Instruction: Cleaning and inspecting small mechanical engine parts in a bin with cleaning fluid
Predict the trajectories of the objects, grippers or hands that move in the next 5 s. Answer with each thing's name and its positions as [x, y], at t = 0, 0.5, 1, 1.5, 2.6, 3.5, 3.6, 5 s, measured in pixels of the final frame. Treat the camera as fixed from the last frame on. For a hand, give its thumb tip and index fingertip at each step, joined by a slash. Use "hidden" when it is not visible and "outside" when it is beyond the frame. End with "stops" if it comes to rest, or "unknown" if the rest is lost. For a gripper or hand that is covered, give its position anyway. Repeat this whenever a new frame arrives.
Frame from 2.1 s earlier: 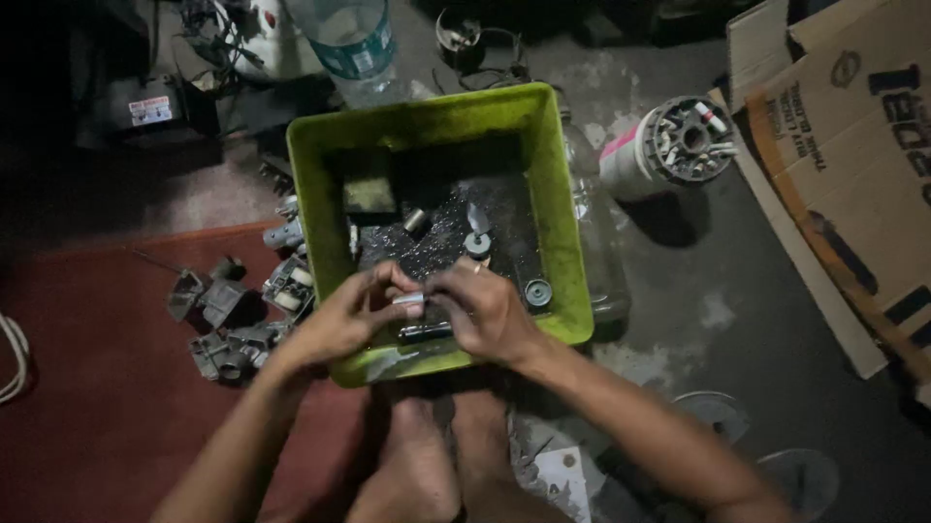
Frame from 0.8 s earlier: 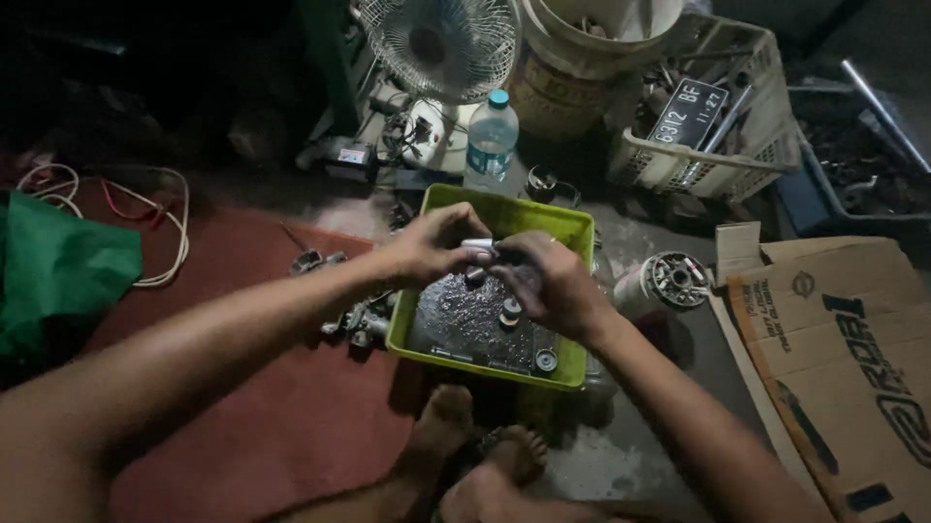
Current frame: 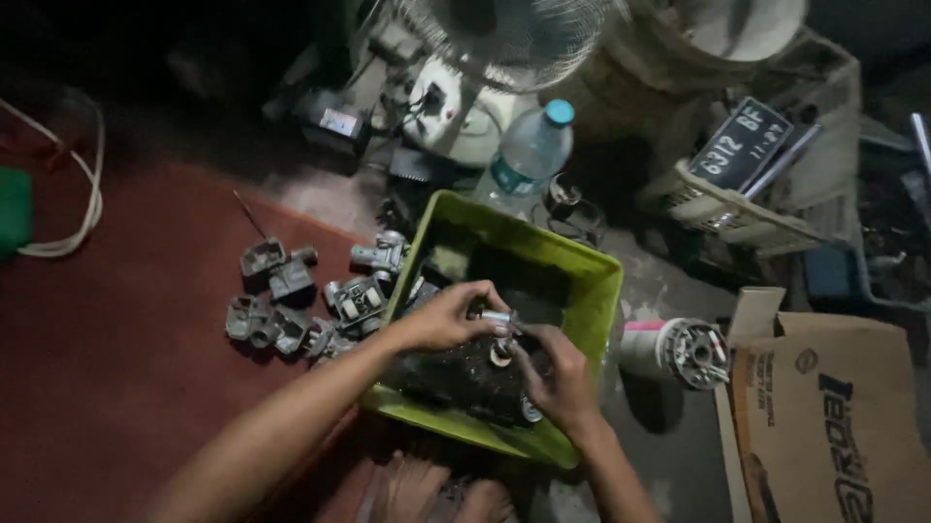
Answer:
shiny silver metal cylinder: [495, 317] [488, 324] [482, 331] [483, 325] hidden [482, 327] [486, 331] [467, 333]
small dark sandpaper scrap: [516, 327] [509, 332] [502, 336] [503, 330] hidden [564, 333] [561, 338] hidden
left hand: [504, 334]/[506, 313] [491, 341]/[509, 320] [492, 340]/[493, 324] [493, 330]/[495, 321] [489, 353]/[483, 361] [489, 340]/[486, 314] [495, 348]/[491, 320] [487, 355]/[471, 313]
right hand: [513, 348]/[520, 330] [509, 336]/[507, 335] [504, 359]/[502, 343] [503, 337]/[508, 323] [505, 372]/[496, 366] [570, 343]/[578, 355] [570, 349]/[575, 359] [521, 323]/[537, 319]

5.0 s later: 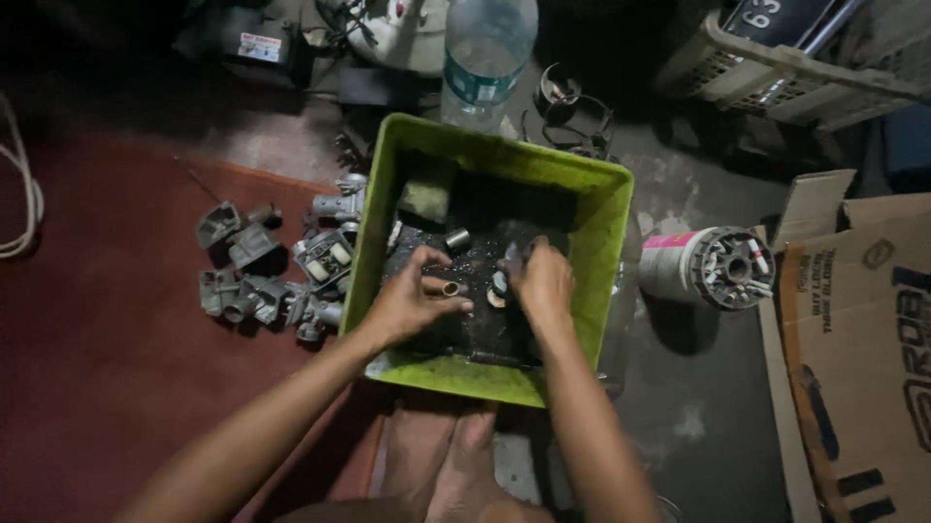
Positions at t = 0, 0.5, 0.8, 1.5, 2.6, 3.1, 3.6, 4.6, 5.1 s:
shiny silver metal cylinder: [442, 288] [447, 273] [454, 282] [460, 278] [358, 195] [312, 216] [316, 218] [303, 226] [297, 230]
large grimy plastic bottle: [617, 327] [617, 327] [617, 327] [617, 327] [617, 327] [617, 327] [613, 297] [646, 283] [677, 309]
small gray sandpaper scrap: [514, 256] [478, 264] [473, 281] [471, 277] hidden [492, 249] stops
left hand: [467, 308]/[446, 264] [455, 290]/[459, 264] [459, 296]/[466, 270] [456, 290]/[462, 267] [371, 202]/[360, 180] [325, 223]/[319, 200] [318, 228]/[313, 207] [341, 196]/[346, 191] [435, 250]/[455, 229]
right hand: [510, 263]/[529, 255] [483, 275]/[483, 267] [474, 282]/[473, 272] [464, 289]/[463, 275] [539, 264]/[542, 243] [618, 297]/[652, 282] [593, 305]/[640, 280] [634, 301]/[697, 288] [661, 310]/[759, 342]

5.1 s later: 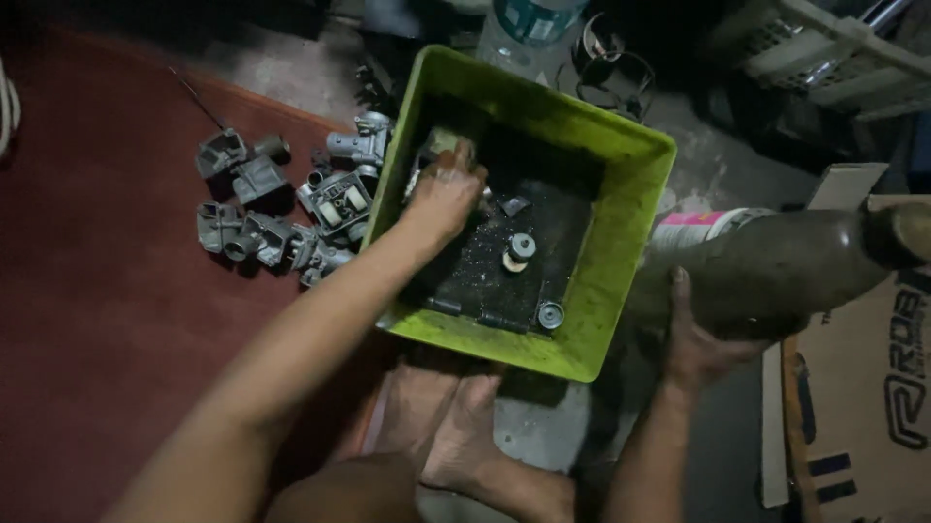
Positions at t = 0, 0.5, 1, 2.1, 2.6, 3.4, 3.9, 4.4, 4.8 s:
dark metal cylinder sleeve: [482, 193] [506, 179] [499, 198] [497, 217] [500, 213] [463, 203] [462, 197] [433, 198] [435, 196]
large grimy plastic bottle: [771, 264] [767, 264] [800, 230] [752, 239] [744, 242] [735, 280] [730, 285] [729, 269] [729, 269]
left hand: [453, 199]/[476, 178] [502, 198]/[515, 165] [521, 212]/[520, 184] [500, 191]/[503, 205] [507, 208]/[499, 204] [469, 222]/[475, 185] [483, 213]/[469, 183] [470, 196]/[446, 188] [466, 195]/[445, 181]
right hand: [687, 279]/[786, 318] [702, 292]/[682, 210] [713, 244]/[692, 179] [694, 260]/[648, 200] [688, 269]/[660, 199] [676, 272]/[714, 279] [674, 268]/[721, 273] [549, 188]/[569, 177] [469, 148]/[488, 158]

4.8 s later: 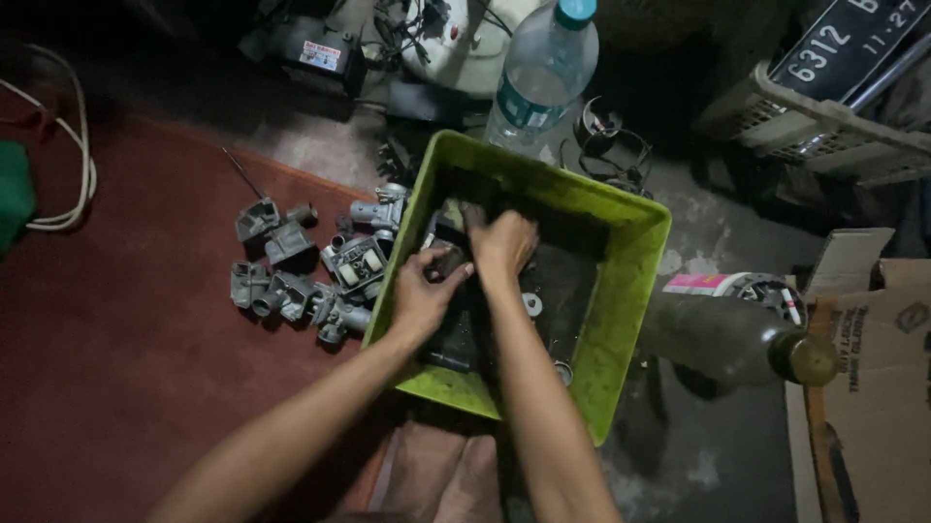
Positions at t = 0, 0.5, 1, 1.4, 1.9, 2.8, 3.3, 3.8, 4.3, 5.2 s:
dark metal cylinder sleeve: [445, 264] [454, 270] [483, 269] [492, 283] [478, 277] [477, 273] [483, 286] [477, 280] [480, 290] [484, 287]
dirty yellow sponge: [458, 216] [530, 247] [519, 267] [534, 267] [503, 291] [531, 271] [508, 298] [523, 286] [502, 303] [492, 287]
left hand: [473, 264]/[455, 251] [465, 253]/[462, 250] [486, 261]/[492, 257] [490, 264]/[499, 275] [492, 287]/[492, 264] [488, 281]/[490, 262] [480, 279]/[485, 275] [468, 265]/[479, 268] [479, 280]/[479, 273] [483, 276]/[484, 270]
right hand: [478, 220]/[496, 228] [523, 278]/[560, 241] [519, 296]/[517, 275] [539, 291]/[539, 271] [497, 302]/[503, 287] [541, 291]/[545, 274] [505, 318]/[499, 306] [530, 302]/[536, 289] [496, 311]/[499, 298] [500, 317]/[499, 289]

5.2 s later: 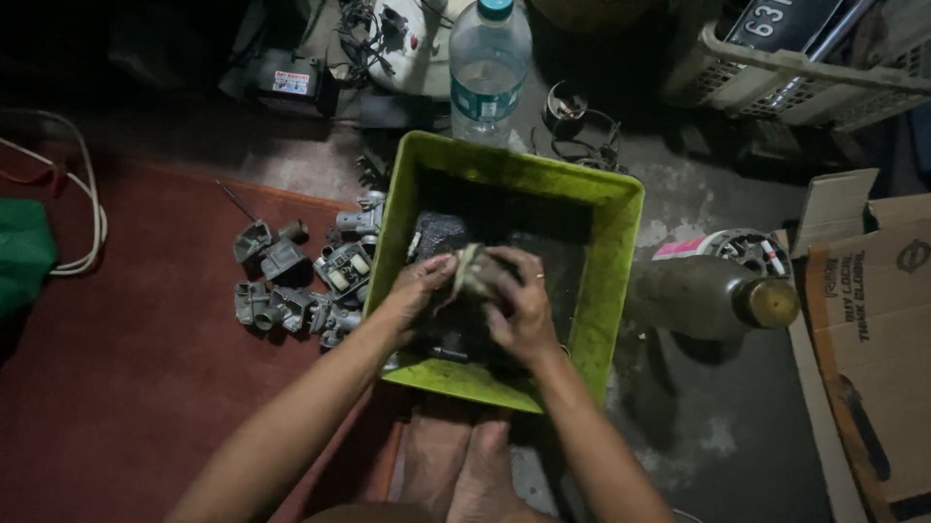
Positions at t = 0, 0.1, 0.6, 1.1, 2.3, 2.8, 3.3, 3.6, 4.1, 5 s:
dark metal cylinder sleeve: [468, 273] [468, 273] [469, 270] [466, 265] hidden [446, 278] [442, 276] [443, 276] [452, 271] [443, 281]
dirty yellow sponge: [473, 272] [476, 271] [495, 260] [501, 249] [476, 266] [481, 272] [469, 268] [483, 262] stops
left hand: [465, 263]/[469, 259] [470, 262]/[475, 258] [467, 260]/[480, 256] [463, 252]/[475, 255] [448, 259]/[458, 264] [471, 286]/[469, 260] [464, 289]/[464, 259] [468, 291]/[461, 261] stops
right hand: [486, 299]/[478, 271] [489, 300]/[478, 278] [505, 289]/[495, 266] [508, 282]/[497, 257] [489, 299]/[477, 272] [495, 300]/[483, 268] [492, 294]/[480, 270] [504, 285]/[491, 255] [500, 293]/[490, 260] [493, 301]/[488, 275]

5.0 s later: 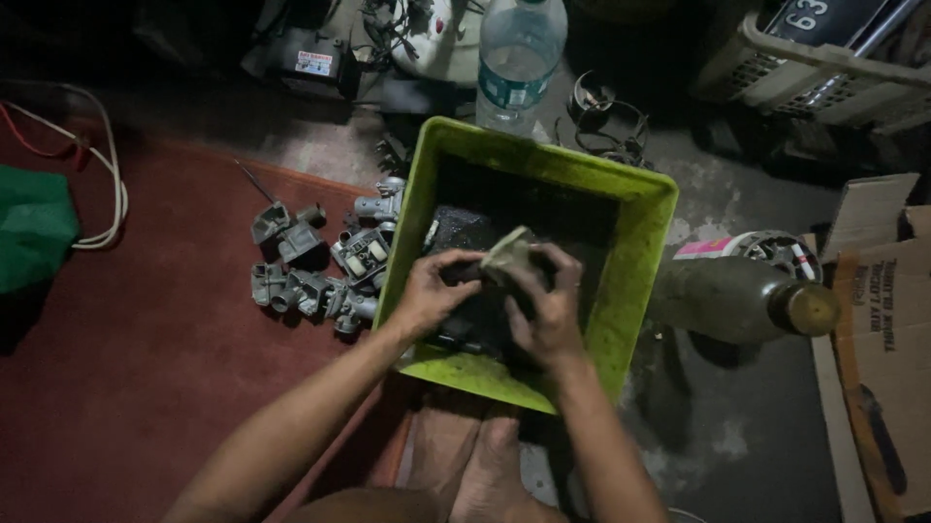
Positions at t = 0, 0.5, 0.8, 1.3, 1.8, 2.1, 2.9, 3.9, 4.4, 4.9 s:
dark metal cylinder sleeve: [461, 272] [468, 269] [473, 267] [480, 264] [482, 273] [484, 279] hidden [457, 270] [472, 226] [503, 236]
dirty yellow sponge: [508, 256] [502, 265] [510, 295] [520, 268] [511, 271] [511, 284] [503, 274] [537, 268] [557, 259] [536, 240]
left hand: [489, 288]/[488, 260] [479, 285]/[489, 263] [482, 281]/[499, 272] [488, 280]/[487, 249] [486, 269]/[492, 271] [488, 290]/[499, 271] [471, 248]/[475, 256] [453, 250]/[465, 277] [471, 212]/[471, 224] [503, 211]/[497, 235]
right hand: [513, 294]/[509, 267] [496, 286]/[489, 274] [510, 289]/[500, 285] [527, 276]/[531, 247] [514, 303]/[490, 275] [501, 302]/[495, 281] [510, 291]/[514, 261] [537, 261]/[530, 244] [572, 253]/[571, 238] [547, 257]/[556, 229]

